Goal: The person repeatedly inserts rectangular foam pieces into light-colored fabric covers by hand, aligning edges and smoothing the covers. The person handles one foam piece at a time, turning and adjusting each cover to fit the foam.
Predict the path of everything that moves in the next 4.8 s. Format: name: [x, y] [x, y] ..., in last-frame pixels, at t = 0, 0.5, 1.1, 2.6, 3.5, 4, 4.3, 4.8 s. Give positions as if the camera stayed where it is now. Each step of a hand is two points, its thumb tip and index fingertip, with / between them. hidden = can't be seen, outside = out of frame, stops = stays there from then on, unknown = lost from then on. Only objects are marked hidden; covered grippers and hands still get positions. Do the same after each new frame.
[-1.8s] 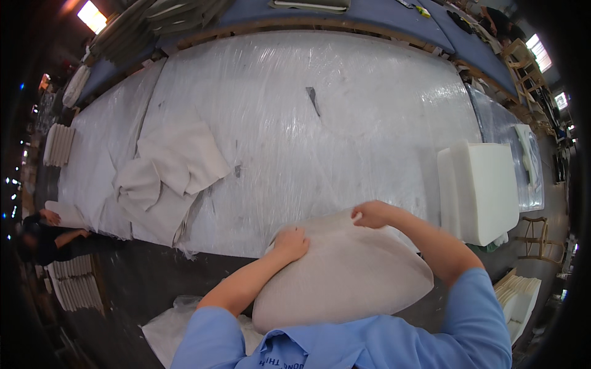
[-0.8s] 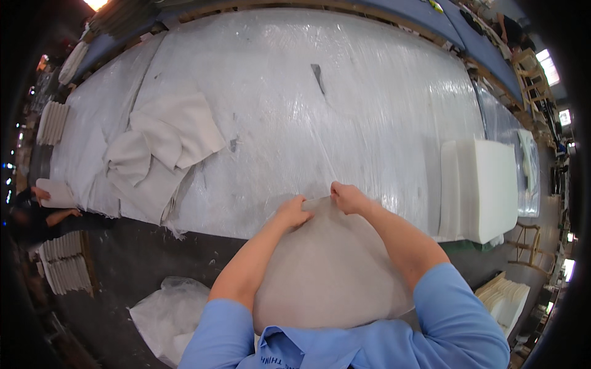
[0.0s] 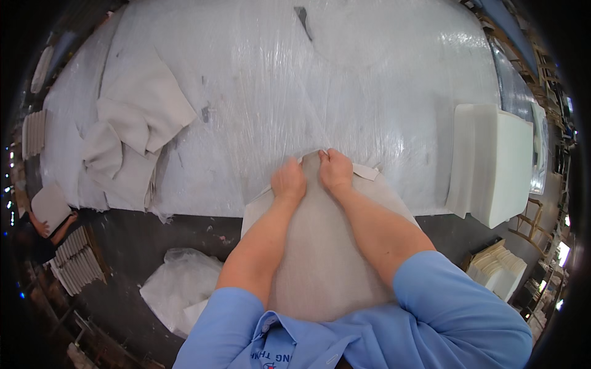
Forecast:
left hand: [301, 162]/[295, 168] [301, 163]/[294, 167] [281, 170]/[272, 177] [261, 177]/[256, 180] [287, 165]/[281, 172] [285, 156]/[279, 164] stops
right hand: [321, 151]/[327, 161] [333, 160]/[340, 161] [342, 147]/[346, 155] [354, 139]/[356, 144] [340, 145]/[344, 154] [315, 163]/[325, 163] [304, 155]/[310, 158] [299, 151]/[307, 157]

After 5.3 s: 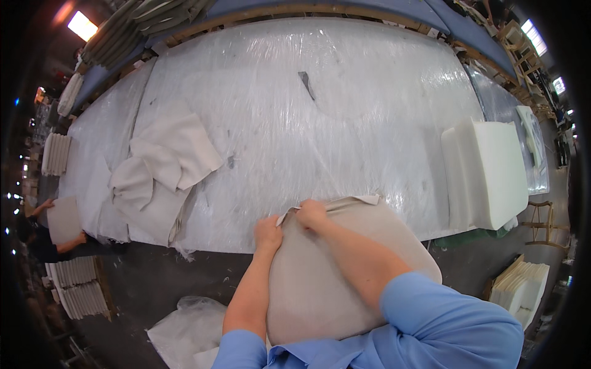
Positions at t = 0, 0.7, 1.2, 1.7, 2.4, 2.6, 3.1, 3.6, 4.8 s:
foam cushion in beige fabric cover: [334, 272] [333, 266] [339, 267] [338, 264] [341, 264] [347, 261] [347, 245] [335, 236] [327, 241]
left hand: [281, 223]/[278, 223] [279, 220]/[277, 219] [305, 213]/[303, 210] [298, 213]/[294, 213] [284, 215]/[278, 210] [257, 262]/[258, 254] [229, 261]/[244, 254] [233, 248]/[243, 247] [402, 220]/[390, 197]
right hand: [298, 212]/[304, 214] [293, 207]/[300, 208] [337, 190]/[342, 194] [350, 187]/[355, 189] [363, 187]/[366, 186] [407, 220]/[398, 224] [426, 204]/[414, 203] [409, 193]/[410, 198] [417, 191]/[414, 185]

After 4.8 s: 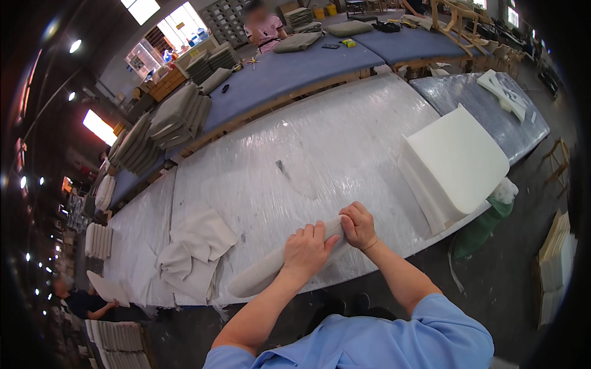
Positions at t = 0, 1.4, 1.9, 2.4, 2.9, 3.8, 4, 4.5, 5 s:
foam cushion in beige fabric cover: [282, 262] [323, 265] [322, 269] [328, 272] [328, 284] [337, 246] [336, 246] [340, 246] [333, 266]
left hand: [335, 239]/[320, 227] [353, 238]/[338, 240] [339, 245]/[343, 245] [337, 250]/[338, 251] [334, 247]/[337, 250] [339, 270]/[337, 234] [342, 257]/[337, 233] [351, 259]/[344, 244] [339, 250]/[345, 248]
right hand: [339, 216]/[342, 213] [356, 221]/[352, 228] [367, 237]/[360, 241] [364, 233]/[355, 243] [348, 235]/[345, 244] [342, 258]/[346, 227] [338, 251]/[343, 231] [354, 235]/[353, 243] [356, 233]/[353, 246]

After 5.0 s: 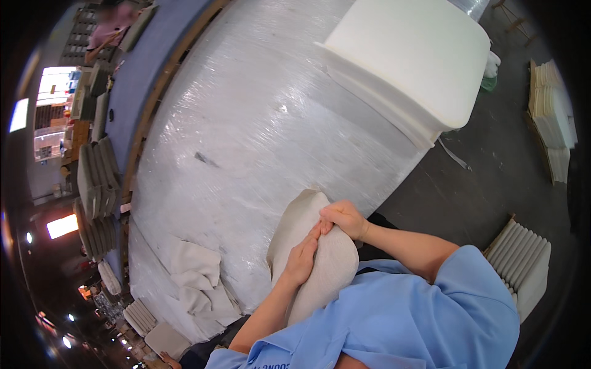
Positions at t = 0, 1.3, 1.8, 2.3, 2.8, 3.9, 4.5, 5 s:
foam cushion in beige fabric cover: [316, 263] [288, 243] [287, 248] [295, 258] [308, 255] [274, 285] [293, 250] [279, 278]
left hand: [314, 239]/[320, 225] [292, 254]/[266, 228] [282, 246]/[274, 231] [281, 244]/[297, 239] [298, 224]/[307, 221] [242, 322]/[250, 309] [258, 295]/[268, 280] [252, 314]/[258, 300]
right hand: [321, 211]/[327, 228] [294, 212]/[286, 206] [285, 235]/[283, 226] [304, 224]/[306, 232] [318, 207]/[316, 216] [294, 223]/[292, 227] [323, 149]/[314, 165] [318, 168]/[299, 200]

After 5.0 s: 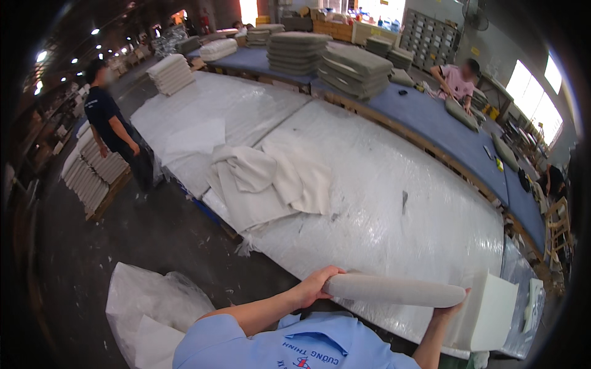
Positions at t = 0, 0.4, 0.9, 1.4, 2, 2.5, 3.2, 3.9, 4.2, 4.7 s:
foam cushion in beige fabric cover: [395, 291] [419, 270] [436, 250] [432, 269] [434, 262] [430, 262] [424, 264] [431, 259] stops
left hand: [336, 270]/[346, 273] [371, 281]/[375, 276] [404, 301]/[414, 261] [432, 286]/[435, 248] [445, 272]/[443, 237] [461, 208]/[456, 201] [461, 204]/[455, 226] [458, 204]/[460, 215] [451, 212]/[453, 208] [449, 210]/[451, 209]
right hand: [472, 290]/[455, 287] [464, 254]/[446, 257] [424, 265]/[427, 261] [456, 241]/[463, 233] [468, 206]/[459, 214] [474, 205]/[465, 217] [468, 209]/[464, 214] [474, 212]/[468, 218] [466, 219]/[463, 218] [466, 217]/[461, 214]

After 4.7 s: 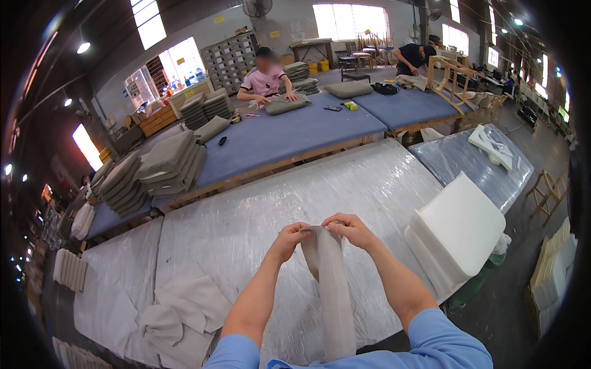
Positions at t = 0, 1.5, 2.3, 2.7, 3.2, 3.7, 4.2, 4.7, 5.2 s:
left hand: [311, 232]/[315, 226] [322, 229]/[329, 227] [329, 213]/[333, 223] [331, 218]/[337, 226] [334, 217]/[339, 224] [328, 222]/[336, 226] [318, 216]/[323, 213] [327, 230]/[332, 233] [328, 218]/[338, 227]
right hand: [330, 225]/[324, 226] [335, 222]/[331, 228] [337, 216]/[341, 228] [338, 206]/[341, 215] [336, 209]/[338, 211] [335, 209]/[336, 210] [323, 227]/[334, 223] [328, 223]/[336, 222] [332, 217]/[337, 219]

